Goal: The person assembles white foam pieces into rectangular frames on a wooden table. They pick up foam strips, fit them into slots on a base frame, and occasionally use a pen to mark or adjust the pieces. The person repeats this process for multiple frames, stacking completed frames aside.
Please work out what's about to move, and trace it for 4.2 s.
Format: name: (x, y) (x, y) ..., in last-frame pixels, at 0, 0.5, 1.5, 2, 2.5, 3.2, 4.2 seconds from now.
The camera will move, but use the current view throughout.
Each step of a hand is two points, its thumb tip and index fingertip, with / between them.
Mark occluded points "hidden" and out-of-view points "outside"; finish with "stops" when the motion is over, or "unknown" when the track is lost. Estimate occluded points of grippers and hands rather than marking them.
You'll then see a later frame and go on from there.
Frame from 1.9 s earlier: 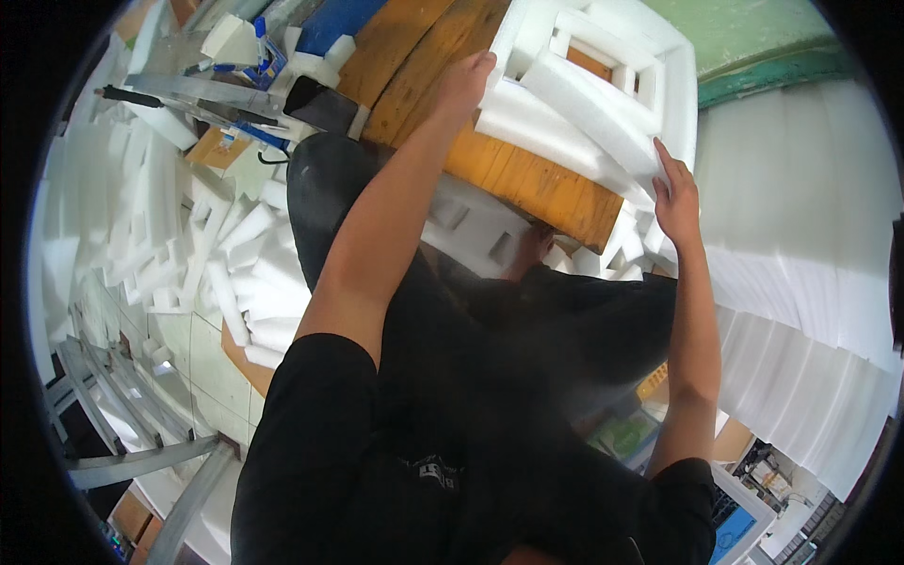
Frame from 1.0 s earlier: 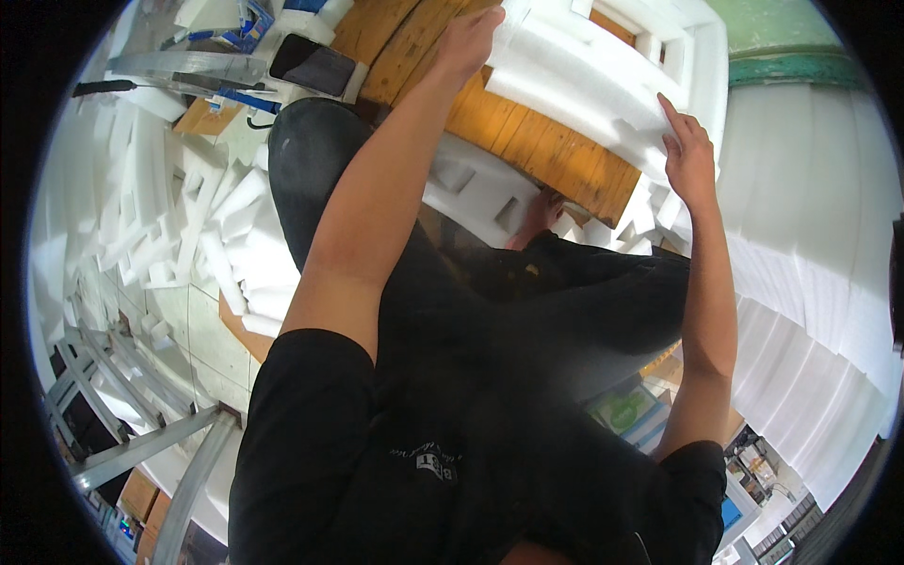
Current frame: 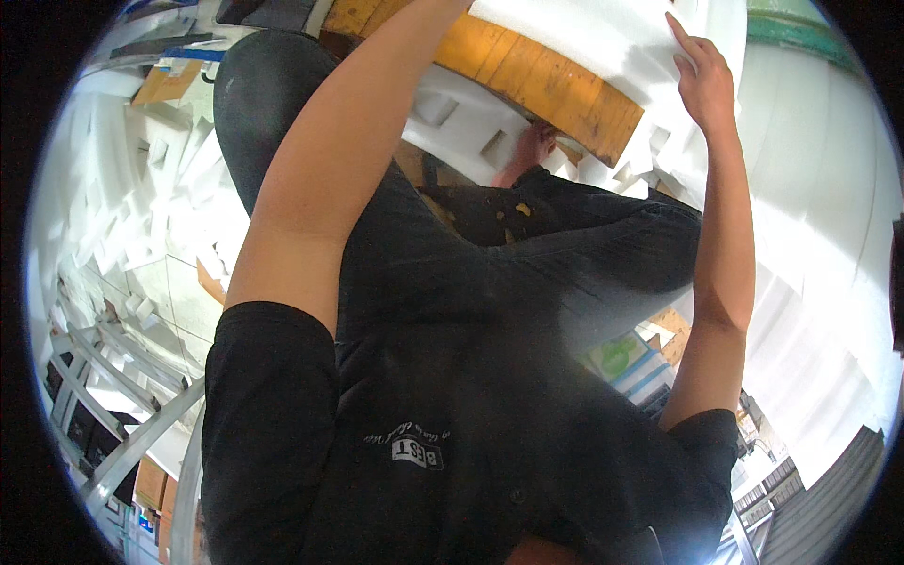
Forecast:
long white foam strip: (600, 8) (619, 17) (648, 34) (657, 51) (652, 45) (625, 35) (638, 40)
left hand: outside outside (656, 45)/(700, 18) (670, 55)/(701, 70) (667, 50)/(697, 65) (685, 77)/(693, 58) (650, 10)/outside
right hand: (681, 57)/(665, 16) (678, 58)/(664, 14) (724, 72)/(728, 65) (708, 65)/(714, 48) (707, 64)/(713, 50) (700, 99)/(703, 100) (704, 80)/(718, 51)

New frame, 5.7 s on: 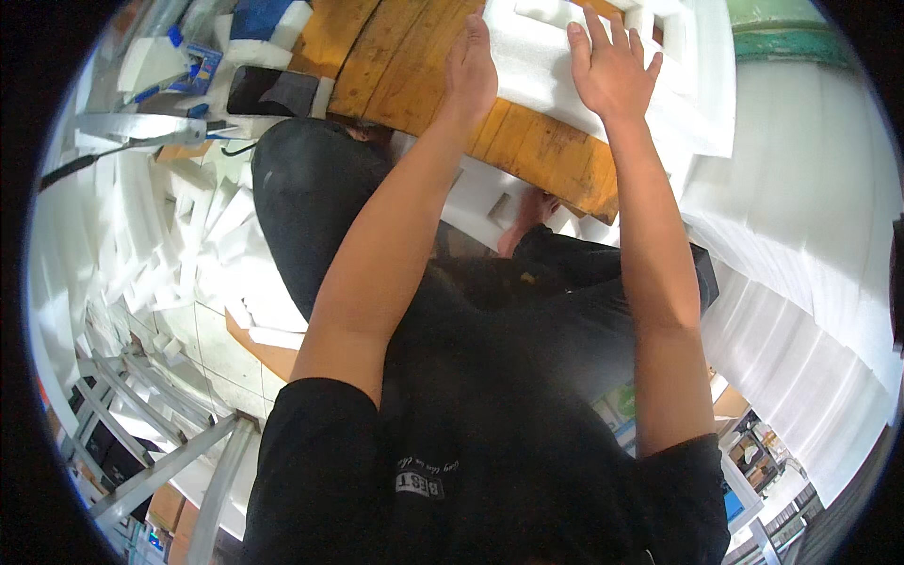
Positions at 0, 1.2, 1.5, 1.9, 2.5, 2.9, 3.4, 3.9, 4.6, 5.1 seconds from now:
long white foam strip: (593, 64) (610, 71) (609, 74) (604, 71) (605, 73) (605, 71) (610, 69) stops
left hand: (471, 21)/(486, 16) (502, 22)/(482, 13) (474, 11)/(474, 22) (475, 11)/(479, 27) (503, 11)/(481, 7) (502, 15)/(480, 8) (501, 18)/(482, 9) (496, 16)/(479, 5) (503, 16)/(485, 8) (511, 20)/(486, 18)
right hand: (575, 30)/(597, 7) (559, 30)/(582, 17) (562, 31)/(582, 26) (561, 32)/(584, 27) (566, 33)/(584, 28) stops

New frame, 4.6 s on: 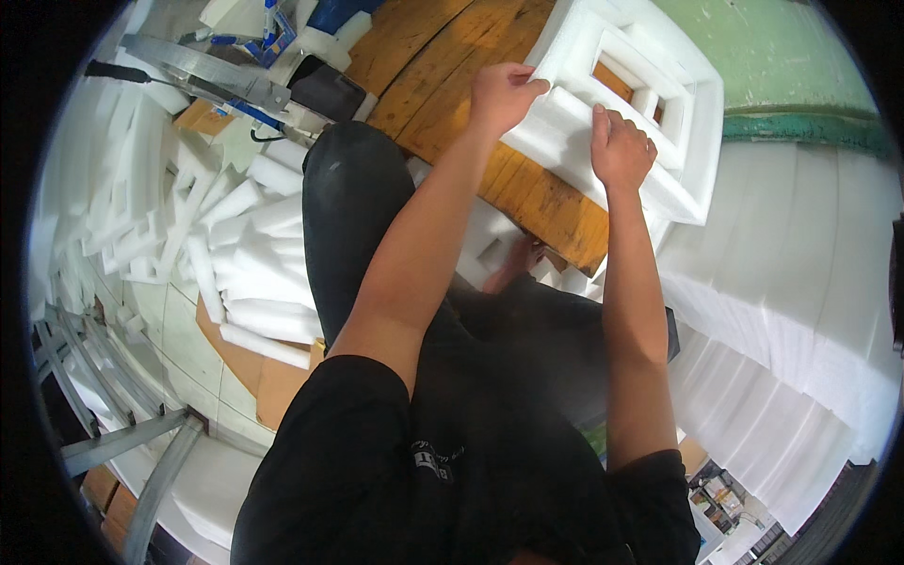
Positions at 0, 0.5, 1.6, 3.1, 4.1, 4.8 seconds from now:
snap-off cutter blade: hidden hidden hidden outside outside (561, 109)
left hand: (548, 85)/(531, 73) (554, 90)/(530, 82) (558, 105)/(546, 94) (574, 98)/(564, 98) (549, 95)/(529, 69) (541, 91)/(516, 66)
right hand: (596, 110)/(605, 114) (594, 108)/(604, 112) (287, 41)/(287, 21) outside outside (555, 108)/(565, 115)

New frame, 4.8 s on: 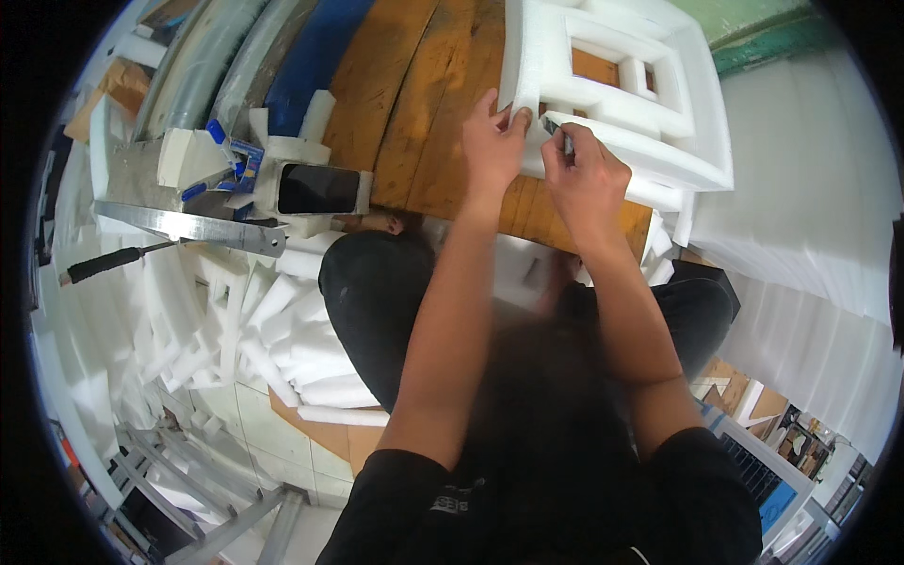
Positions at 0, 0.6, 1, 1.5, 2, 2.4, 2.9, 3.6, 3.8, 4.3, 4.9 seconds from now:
white foam frame with raised walls: (607, 78) (607, 78) (607, 78) (607, 78) (607, 78) (607, 78) (607, 78) (643, 90) (647, 88) (633, 87) (629, 83)
long white foam strip: (633, 148) (633, 148) (633, 148) (633, 148) (633, 148) (633, 148) (633, 148) (678, 163) (683, 162) (656, 148) (651, 147)
snap-off cutter blade: (557, 133) (554, 119) (557, 119) (561, 125) (436, 21) (156, 123) hidden hidden hidden hidden hidden
left hand: (529, 112)/(493, 92) (534, 109)/(499, 89) (536, 106)/(503, 87) (543, 106)/(534, 101) (551, 113)/(543, 107) (568, 126)/(527, 103) (553, 131)/(530, 103) (559, 129)/(518, 96) (566, 131)/(520, 89) (476, 83)/(475, 70) (497, 86)/(502, 78)
right hand: (550, 134)/(562, 138) (565, 116)/(568, 116) (561, 117)/(570, 121) (562, 116)/(571, 118) outside (155, 105)/(175, 85) (423, 65)/(432, 42) (576, 144)/(576, 116) (577, 140)/(574, 113) (726, 110)/(722, 106) (743, 158)/(710, 144)

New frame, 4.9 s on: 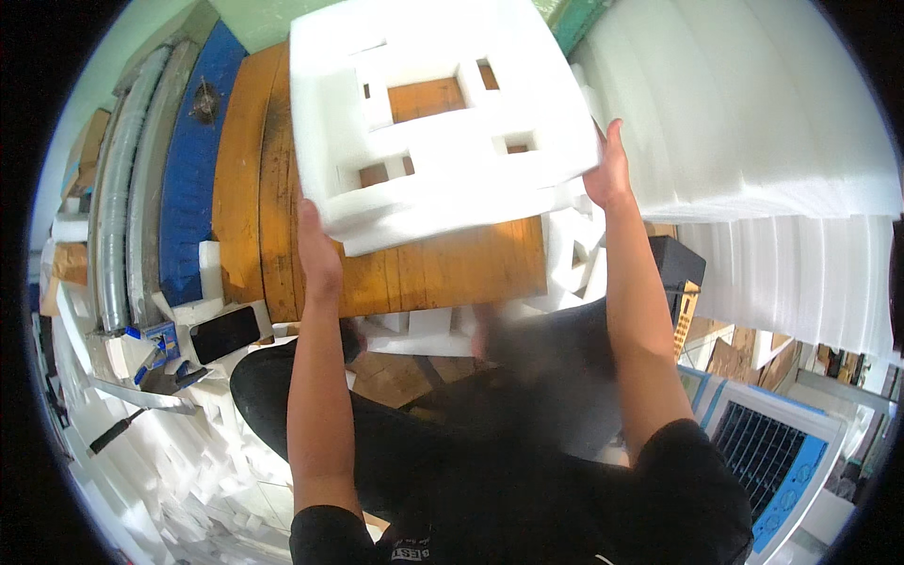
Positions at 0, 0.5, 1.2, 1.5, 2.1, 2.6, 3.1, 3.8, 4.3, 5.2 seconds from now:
white foam frame with raised walls: (431, 113) (419, 108) (393, 136) (391, 157) (369, 177) (360, 170) (381, 142) hidden hidden hidden
long white foam strip: (459, 184) (434, 175) (421, 195) (404, 189) (408, 183) (413, 175) (430, 163) hidden hidden hidden
left hand: (300, 200)/(315, 179) (282, 196)/(285, 180) (337, 195)/(300, 178) (275, 189)/(306, 168) (258, 199)/(299, 162) (318, 182)/(297, 158) (336, 182)/(293, 150) unknown
right hand: (618, 116)/(579, 117) (613, 119)/(570, 110) (553, 150)/(580, 123) (560, 138)/(584, 114) (571, 135)/(588, 111) (569, 130)/(583, 113) (595, 120)/(598, 102) unknown

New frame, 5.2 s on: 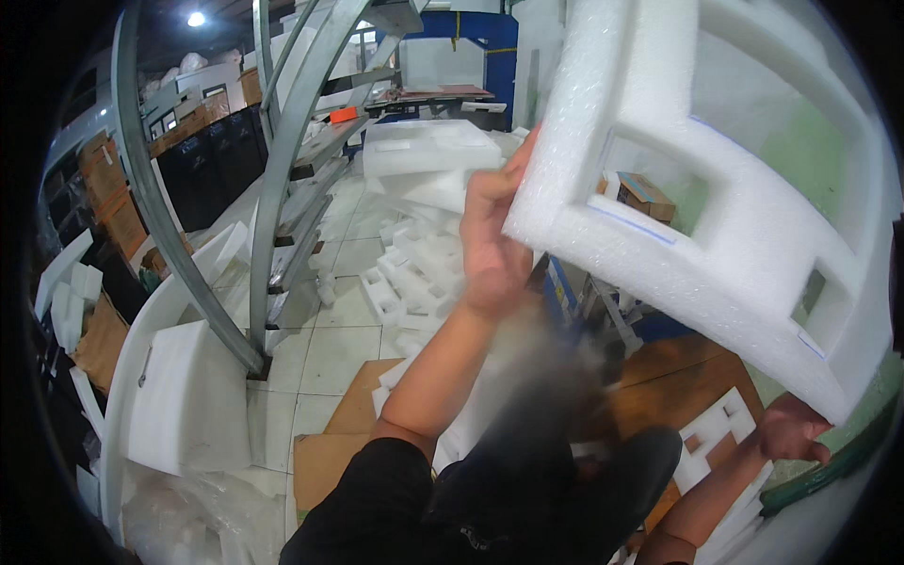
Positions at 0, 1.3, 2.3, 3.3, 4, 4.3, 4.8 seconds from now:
white foam frame with raised walls: (734, 184) (565, 77) (208, 209) hidden hidden hidden hidden
long white foam strip: hidden hidden hidden hidden (747, 525) (747, 525) (763, 512)
left hand: (513, 290)/(524, 165) (295, 91)/(282, 38) (430, 395)/(421, 373) (572, 438)/(579, 427) (652, 406)/(655, 397) (621, 392)/(618, 385) (696, 374)/(700, 361)
right hand: (829, 459)/(846, 393) (808, 287)/(817, 267) (602, 371)/(605, 354) (705, 518)/(718, 512) (689, 515)/(691, 526) (703, 545)/(695, 559) (736, 541)/(735, 561)

